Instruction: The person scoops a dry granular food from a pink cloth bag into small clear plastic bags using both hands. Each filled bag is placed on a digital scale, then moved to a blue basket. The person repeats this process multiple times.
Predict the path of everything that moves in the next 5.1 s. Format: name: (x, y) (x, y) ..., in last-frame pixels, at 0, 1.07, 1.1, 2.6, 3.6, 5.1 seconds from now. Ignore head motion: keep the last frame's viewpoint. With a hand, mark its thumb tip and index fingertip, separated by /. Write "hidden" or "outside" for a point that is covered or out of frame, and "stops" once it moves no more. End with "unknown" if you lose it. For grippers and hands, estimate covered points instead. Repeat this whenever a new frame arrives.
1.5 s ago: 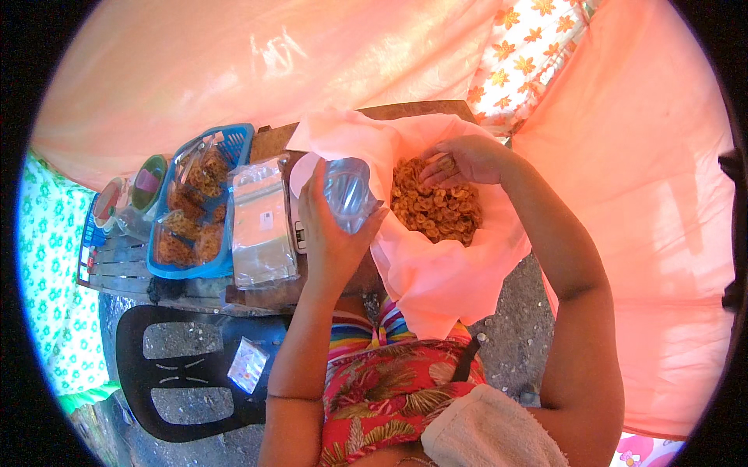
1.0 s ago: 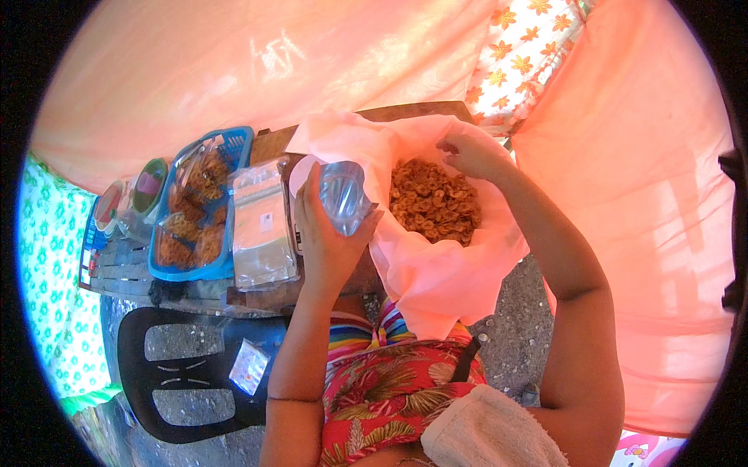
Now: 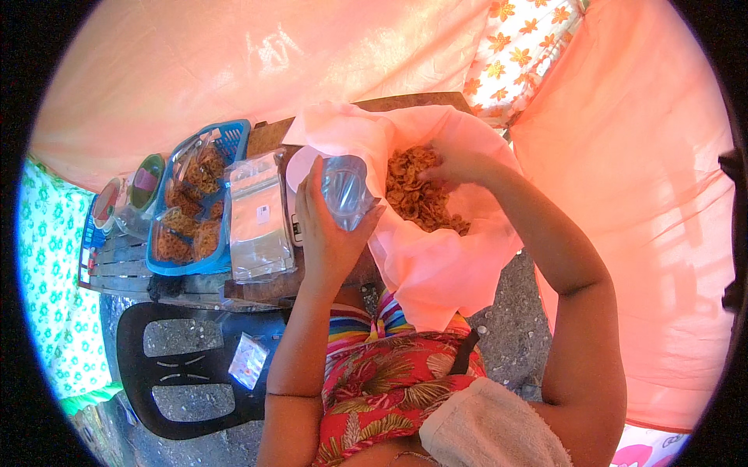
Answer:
clear and silver foil pouch: (346, 190) (339, 194) (339, 195) (367, 183) (377, 194) (376, 174)
left hand: (378, 206)/(318, 158) (374, 210)/(311, 161) (374, 210)/(311, 161) (391, 204)/(341, 147) (404, 198)/(351, 139) (406, 194)/(355, 128)
right hand: (425, 180)/(420, 155) (441, 156)/(436, 151) (439, 158)/(433, 153) (423, 159)/(425, 147) (376, 187)/(374, 177) (425, 166)/(423, 155)

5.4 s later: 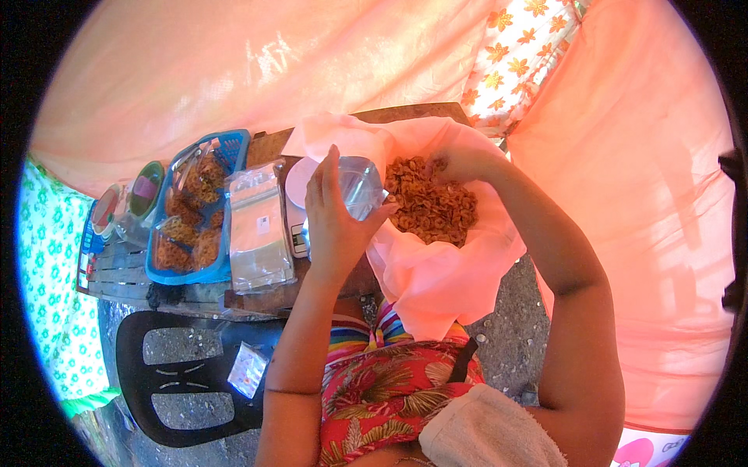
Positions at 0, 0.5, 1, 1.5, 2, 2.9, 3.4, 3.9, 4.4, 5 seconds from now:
clear and silver foil pouch: (359, 188) (346, 193) (342, 195) (356, 196) (373, 191) (344, 189) (342, 191) (371, 183) stops
left hand: (388, 206)/(332, 146) (382, 208)/(318, 151) (381, 209)/(313, 157) (386, 213)/(328, 154) (395, 209)/(348, 146) (383, 206)/(315, 149) (379, 207)/(312, 150) (394, 201)/(347, 139) (390, 203)/(341, 139) (392, 205)/(349, 139)
right hand: (436, 183)/(428, 171) (443, 169)/(436, 166) (440, 169)/(441, 166) (437, 179)/(439, 173) (406, 154)/(406, 150) (444, 175)/(436, 167) (433, 161)/(427, 165) (404, 158)/(399, 155) (450, 187)/(449, 182) (412, 177)/(403, 180)

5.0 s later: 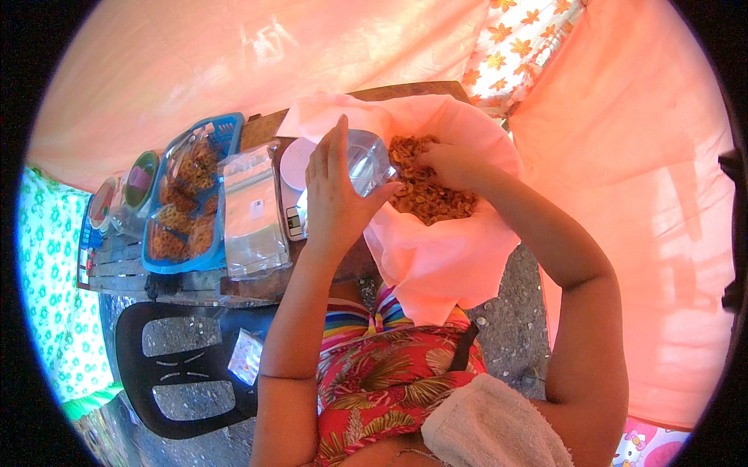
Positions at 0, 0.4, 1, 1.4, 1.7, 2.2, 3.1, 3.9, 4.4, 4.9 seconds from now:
clear and silver foil pouch: (366, 162) (359, 163) (362, 158) (365, 156) (292, 100) (300, 109) (293, 126) stops
right hand: (411, 156)/(402, 160) (436, 156)/(433, 157) (408, 134)/(398, 128) (392, 133)/(377, 126) (436, 145)/(433, 140) (329, 123)/(322, 102) (423, 171)/(422, 156) (417, 186)/(416, 182) (458, 147)/(449, 147) (452, 184)/(448, 173)

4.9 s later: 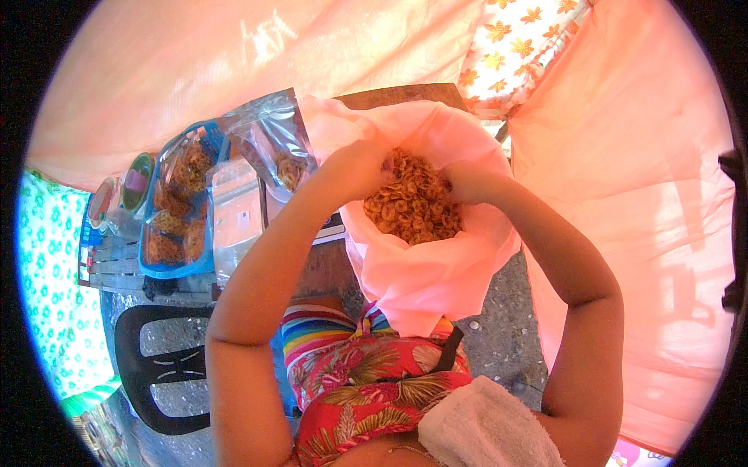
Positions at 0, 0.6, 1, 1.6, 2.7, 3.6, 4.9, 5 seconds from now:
clear and silver foil pouch: (272, 142) (272, 142) (272, 142) (272, 142) (272, 142) (299, 109) (430, 139) (429, 136)
golden banana chip: hidden hidden (420, 163) (398, 135) (273, 86) (367, 37) hidden hidden
left hand: (382, 169)/(384, 168) (388, 186)/(387, 181) (399, 167)/(393, 168) (392, 133)/(390, 133) (263, 94)/(260, 85) (275, 109)/(277, 104) (438, 119)/(401, 96) (452, 128)/(396, 87)
right hand: (441, 195)/(438, 182) (452, 182)/(452, 179) (415, 170)/(416, 163) (394, 138)/(400, 129) (276, 96)/(270, 82) (373, 37)/(370, 26) (476, 129)/(476, 132) (469, 125)/(469, 127)

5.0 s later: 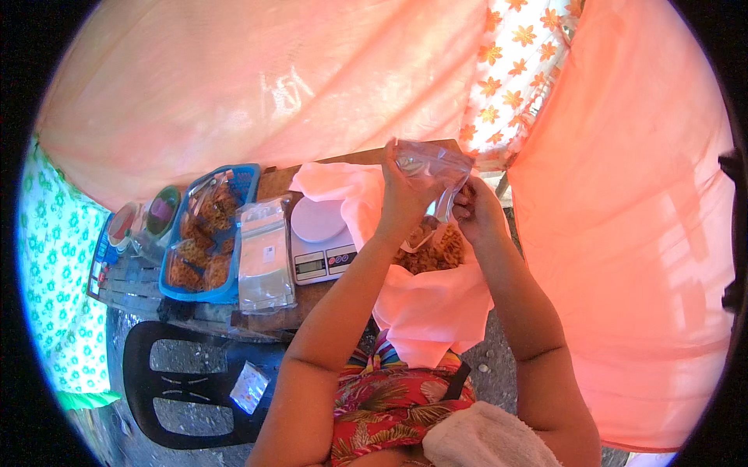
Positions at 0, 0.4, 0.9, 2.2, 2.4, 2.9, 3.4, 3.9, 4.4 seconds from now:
clear and silver foil pouch: (432, 184) (434, 182) (434, 179) (320, 167) (331, 205) (347, 210) (369, 217) (357, 212) (348, 213)
left hand: (450, 176)/(404, 144) (463, 208)/(394, 139) (464, 212)/(405, 134) (343, 190)/(295, 119) (355, 226)/(311, 159) (363, 233)/(328, 174) (376, 241)/(352, 180) (374, 237)/(338, 177) (367, 234)/(329, 176)
right hand: (465, 173)/(466, 175) (441, 184)/(428, 180) (460, 154)/(461, 163) (417, 228)/(418, 214) (413, 227)/(413, 216) (418, 216)/(410, 215) (400, 192)/(392, 192) (402, 216)/(404, 210) (427, 211)/(422, 208)

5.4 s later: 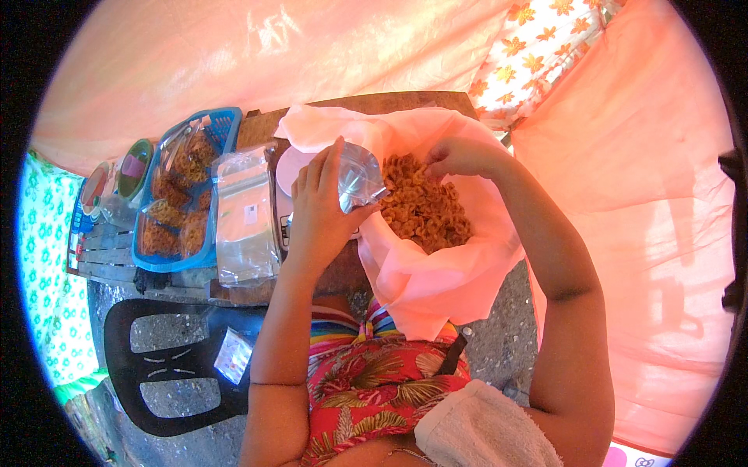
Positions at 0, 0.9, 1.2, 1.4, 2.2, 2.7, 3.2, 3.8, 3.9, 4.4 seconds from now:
clear and silver foil pouch: (359, 177) (372, 173) (376, 169) (377, 170) (366, 170) (377, 172) (369, 169) stops
golden banana chip: hidden (421, 140) (407, 137) (388, 150) hidden hidden hidden hidden hidden hidden
left hand: (373, 207)/(338, 136) (379, 203)/(354, 132) (387, 197)/(360, 127) (388, 198)/(358, 127) (379, 201)/(346, 127) (384, 203)/(359, 130) (384, 204)/(345, 129) (380, 202)/(348, 130) stops
right hand: (430, 175)/(429, 174) (427, 137)/(427, 142) (416, 141)/(408, 136) (400, 161)/(380, 142) (436, 178)/(436, 174) (414, 153)/(412, 149) (423, 159)/(427, 156) (428, 149)/(429, 149) (428, 147)/(429, 148) (411, 169)/(410, 162)

